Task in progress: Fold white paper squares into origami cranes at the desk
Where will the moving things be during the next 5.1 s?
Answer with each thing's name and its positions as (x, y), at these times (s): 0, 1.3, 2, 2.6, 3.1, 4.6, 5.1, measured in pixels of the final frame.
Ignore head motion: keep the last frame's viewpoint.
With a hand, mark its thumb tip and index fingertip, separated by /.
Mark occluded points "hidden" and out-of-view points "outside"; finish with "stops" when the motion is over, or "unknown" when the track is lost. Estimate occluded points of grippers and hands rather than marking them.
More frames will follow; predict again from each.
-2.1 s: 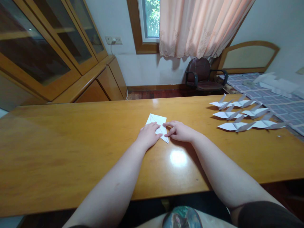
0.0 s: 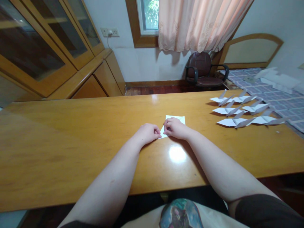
partly folded white origami paper: (171, 126) (171, 126) (170, 126) (170, 125) (169, 124) (172, 122) (171, 119)
left hand: (161, 137)/(159, 136) (160, 135)/(159, 136) (160, 136)/(160, 135) (165, 135)/(161, 135) (163, 134)/(160, 134) (159, 130)/(157, 133) (162, 130)/(163, 126)
right hand: (164, 133)/(166, 132) (164, 133)/(166, 132) (170, 130)/(171, 129) (168, 128)/(169, 124) (166, 132)/(168, 131) (174, 128)/(173, 125) (170, 124)/(169, 119)

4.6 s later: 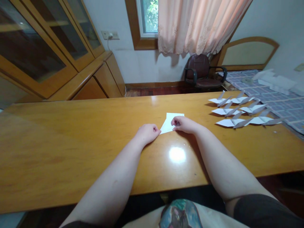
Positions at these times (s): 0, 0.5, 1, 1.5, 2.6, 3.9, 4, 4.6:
partly folded white origami paper: (172, 123) (171, 120) (171, 119) (170, 119) (171, 119) (167, 127) (167, 128) (167, 130)
left hand: (159, 131)/(157, 133) (162, 130)/(163, 127) (166, 138)/(161, 125) (167, 135)/(163, 125) (165, 135)/(160, 125) (159, 124)/(159, 124) stops
right hand: (174, 129)/(173, 125) (170, 125)/(169, 120) (170, 122)/(165, 116) (168, 125)/(165, 117) (174, 117)/(177, 109) (168, 124)/(171, 124) (167, 125)/(171, 125) (166, 124)/(172, 127)

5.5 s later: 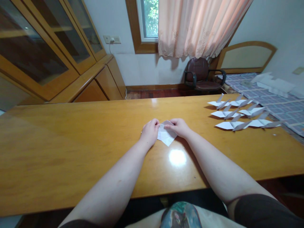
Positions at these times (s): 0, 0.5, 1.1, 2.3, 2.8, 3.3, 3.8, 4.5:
left hand: (158, 125)/(159, 126) (160, 125)/(160, 126) (156, 122)/(158, 121) (157, 129)/(149, 116) (161, 132)/(159, 122) (166, 137)/(162, 123) (168, 141)/(168, 128) (168, 140)/(168, 142)
right hand: (165, 126)/(170, 130) (165, 127)/(170, 130) (167, 123)/(168, 125) (166, 129)/(167, 125) (164, 130)/(161, 124) (167, 127)/(163, 124) stops

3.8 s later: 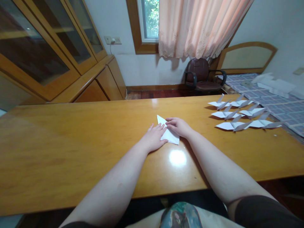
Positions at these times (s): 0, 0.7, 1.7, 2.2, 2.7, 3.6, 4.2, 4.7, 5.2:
partly folded white origami paper: (168, 132) (169, 131) (169, 131) (164, 128) (164, 130) (167, 131) (168, 129) (164, 125) (165, 125)
left hand: (168, 141)/(168, 128) (169, 140)/(169, 143) (167, 138)/(167, 140) (159, 127)/(159, 130) (158, 131)/(160, 124) (162, 132)/(165, 129) (163, 129)/(164, 122) (159, 127)/(161, 123) (160, 125)/(161, 120)
right hand: (168, 126)/(164, 125) (166, 127)/(164, 126) (168, 122)/(165, 125) (169, 133)/(164, 125) (169, 128)/(167, 129) (167, 126)/(170, 125) (170, 127)/(168, 122) (162, 132)/(159, 132) (163, 132)/(162, 132)

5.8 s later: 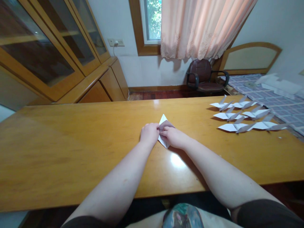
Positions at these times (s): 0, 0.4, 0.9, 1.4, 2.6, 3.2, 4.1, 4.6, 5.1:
partly folded white origami paper: (165, 130) (164, 130) (167, 128) (167, 125) (166, 124) (167, 123) (167, 125) (166, 126) (164, 128)
right hand: (161, 136)/(160, 136) (163, 135)/(161, 131) (166, 133)/(161, 128) (162, 137)/(161, 131) (164, 130)/(168, 136) (164, 128)/(163, 131) (166, 130)/(168, 131) (172, 124)/(173, 123) (168, 129)/(167, 127)

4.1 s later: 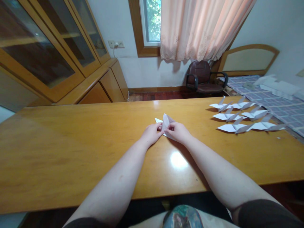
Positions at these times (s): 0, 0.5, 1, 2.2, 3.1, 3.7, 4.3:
partly folded white origami paper: (166, 125) (165, 127) (164, 129) (164, 129) (158, 125) stops
left hand: (164, 132)/(166, 127) (159, 130)/(160, 129) (159, 130)/(158, 133) (161, 131)/(158, 131) (157, 127)/(154, 122) (167, 140)/(165, 128) (167, 140)/(167, 129)
right hand: (166, 130)/(168, 131) (172, 124)/(173, 124) (167, 130)/(167, 128) (172, 138)/(170, 137) (170, 134)/(169, 134) (170, 130)/(170, 131) (171, 131)/(172, 132)

